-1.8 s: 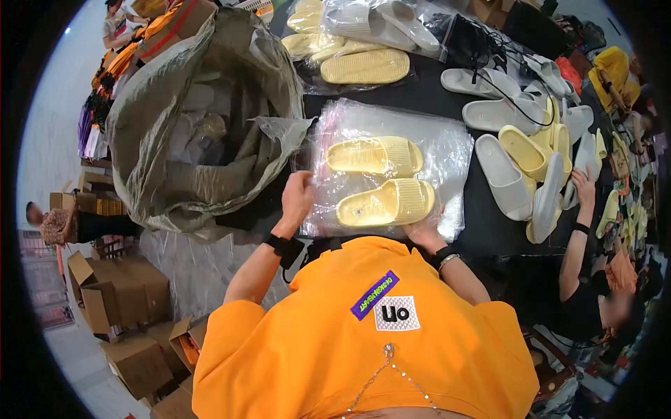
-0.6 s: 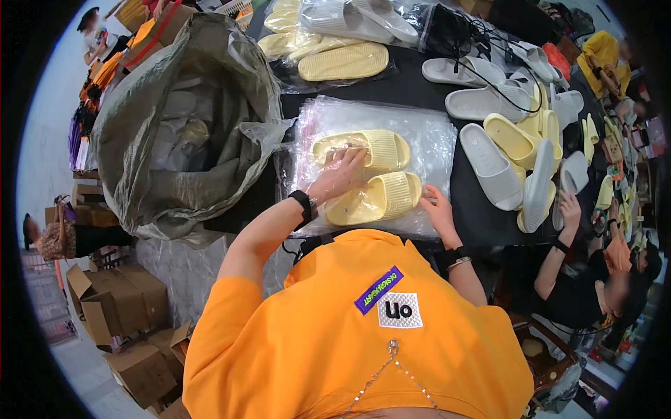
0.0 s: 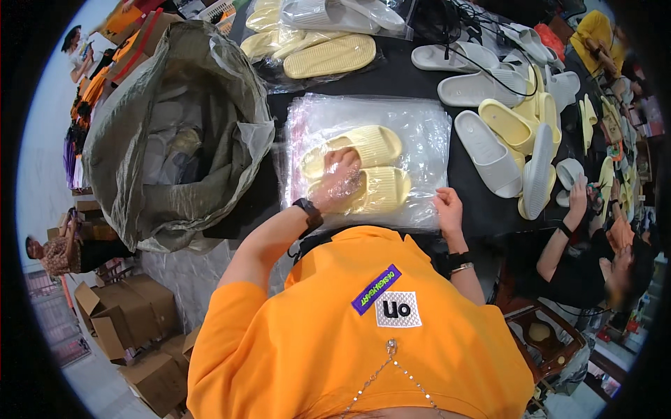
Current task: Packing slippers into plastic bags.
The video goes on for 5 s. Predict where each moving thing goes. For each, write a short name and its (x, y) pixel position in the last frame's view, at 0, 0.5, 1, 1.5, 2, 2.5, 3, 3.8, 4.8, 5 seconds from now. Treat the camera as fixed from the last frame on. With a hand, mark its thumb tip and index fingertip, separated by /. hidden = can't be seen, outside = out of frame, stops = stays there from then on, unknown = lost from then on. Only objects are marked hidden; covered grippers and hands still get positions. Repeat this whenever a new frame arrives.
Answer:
pair of yellow slippers: (358, 170) (267, 154) (389, 133) (318, 114) (381, 173) (285, 135) (385, 145) (366, 153) (364, 133) (408, 141)
left hand: (358, 175)/(360, 164) (260, 163)/(256, 154) (388, 139)/(389, 133) (317, 112)/(314, 108) (377, 175)/(379, 167) (277, 137)/(273, 135) (379, 147)/(380, 138) (354, 160)/(353, 156) (357, 145)/(357, 137) (406, 148)/(407, 141)
right hand: (432, 198)/(434, 191) (442, 201)/(445, 196) (424, 206)/(431, 188) (422, 207)/(427, 194) (437, 182)/(436, 178) (433, 192)/(441, 177) (402, 213)/(410, 188) (393, 207)/(402, 180) (413, 210)/(424, 191) (410, 210)/(422, 193)

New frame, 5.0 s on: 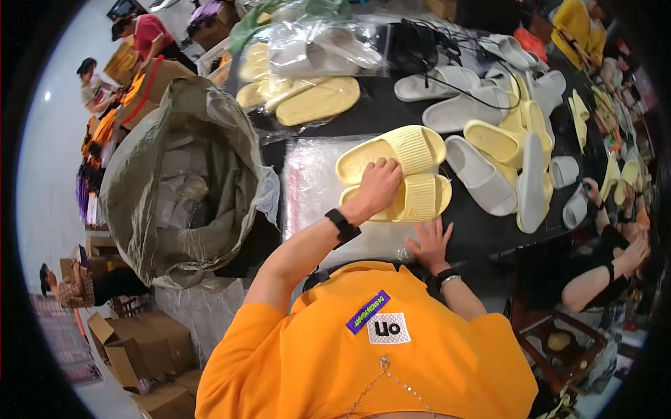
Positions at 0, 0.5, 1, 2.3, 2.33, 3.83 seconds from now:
pair of yellow slippers: (398, 175) (380, 169) (308, 158) (321, 206) (311, 205) (522, 122)
left hand: (394, 183)/(394, 176) (376, 169)/(378, 162) (306, 162)/(303, 158) (317, 214)/(315, 207) (306, 212)/(304, 205) (320, 218)/(319, 208)
right hand: (408, 241)/(418, 223) (405, 244)/(413, 222) (405, 242)/(414, 221) (406, 242)/(416, 217) (405, 242)/(416, 217) (435, 197)/(443, 184)

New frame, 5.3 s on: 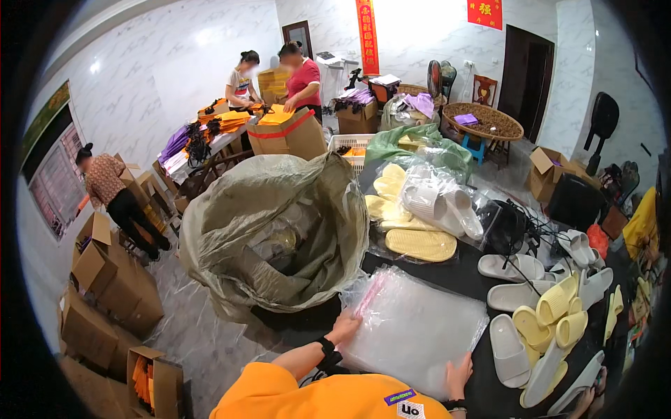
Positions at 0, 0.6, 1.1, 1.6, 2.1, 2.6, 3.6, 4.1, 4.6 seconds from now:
pair of black slippers: hidden hidden hidden hidden hidden (266, 245) (412, 332) stops
clear plastic bag: hidden hidden hidden hidden hidden (267, 243) (412, 332) stops
left hand: (362, 319)/(356, 310) (365, 311)/(368, 298) (313, 276)/(313, 270) (282, 266)/(277, 269) (284, 271)/(279, 265) (270, 256)/(259, 244) (414, 285)/(422, 276) (349, 324)/(355, 325) (390, 328)/(398, 319)
right hand: (449, 365)/(471, 353) (435, 371)/(453, 353) (420, 375)/(435, 358) (422, 374)/(436, 358) (422, 375)/(437, 359) (422, 375)/(437, 358) (448, 355)/(460, 350) (457, 358)/(465, 354) (464, 357)/(463, 357)

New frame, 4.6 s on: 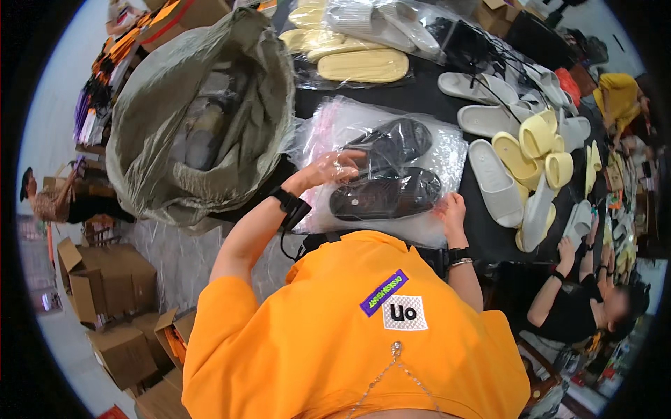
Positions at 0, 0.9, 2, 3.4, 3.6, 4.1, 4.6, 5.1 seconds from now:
pair of black slippers: (386, 171) (356, 170) (334, 177) (338, 125) (406, 145) (369, 133) (395, 179) (308, 154)
left hand: (355, 173)/(362, 159) (349, 172)/(361, 162) (315, 177)/(326, 168) (340, 121)/(340, 113) (404, 140)/(408, 133) (365, 133)/(368, 128) (391, 177)/(396, 170) (284, 167)/(288, 153)
right hand: (448, 192)/(447, 192) (457, 201)/(454, 203) (454, 212)/(453, 209) (429, 227)/(434, 212) (429, 224)/(431, 216) (428, 229)/(427, 222) (436, 213)/(433, 202) (432, 212)/(431, 202)

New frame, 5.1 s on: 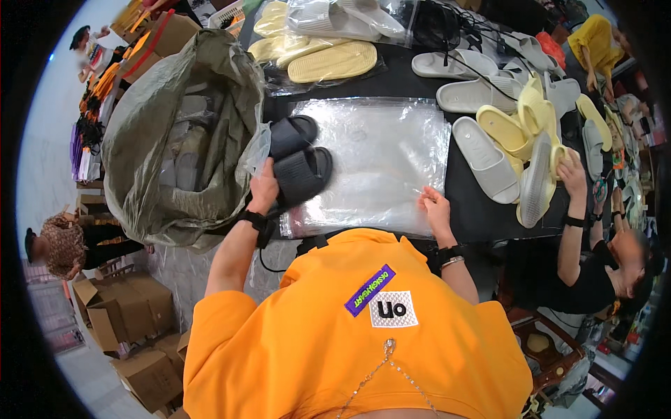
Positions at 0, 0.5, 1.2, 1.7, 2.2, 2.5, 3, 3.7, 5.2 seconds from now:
pair of black slippers: (294, 159) (360, 144) (334, 136) (379, 170) (510, 102) stops
left hand: (270, 176)/(272, 161) (344, 142)/(345, 133) (318, 142)/(321, 131) (359, 174)/(368, 166) (406, 168)/(425, 144) (355, 190)/(363, 167) (326, 182)/(317, 164) (319, 182)/(312, 162) (335, 181)/(328, 156)
right hand: (425, 198)/(423, 188) (431, 210)/(440, 196) (408, 210)/(420, 191) (412, 181)/(431, 148) (523, 139)/(544, 142) (433, 186)/(453, 164) (421, 203)/(437, 184) (415, 207)/(430, 195) (411, 182)/(429, 167)

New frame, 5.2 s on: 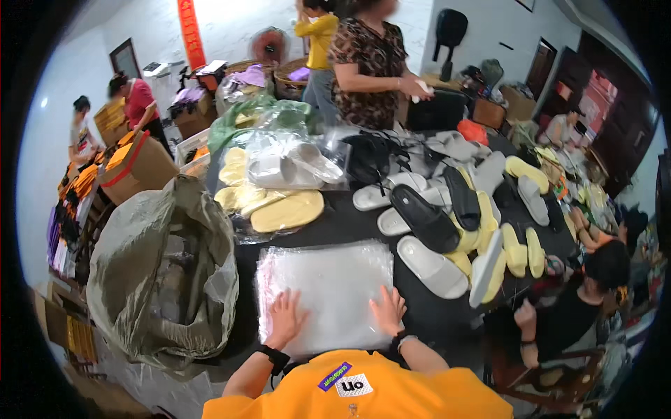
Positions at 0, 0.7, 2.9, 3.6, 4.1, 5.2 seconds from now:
left hand: (305, 314)/(296, 294) (308, 321)/(303, 304) (310, 320)/(304, 305) (308, 321)/(303, 304) (320, 322)/(318, 305) (321, 331)/(323, 316)
right hand: (372, 303)/(385, 287) (350, 322)/(352, 303) (351, 321)/(353, 304) (387, 356)/(391, 363) (386, 363)/(387, 367) outside

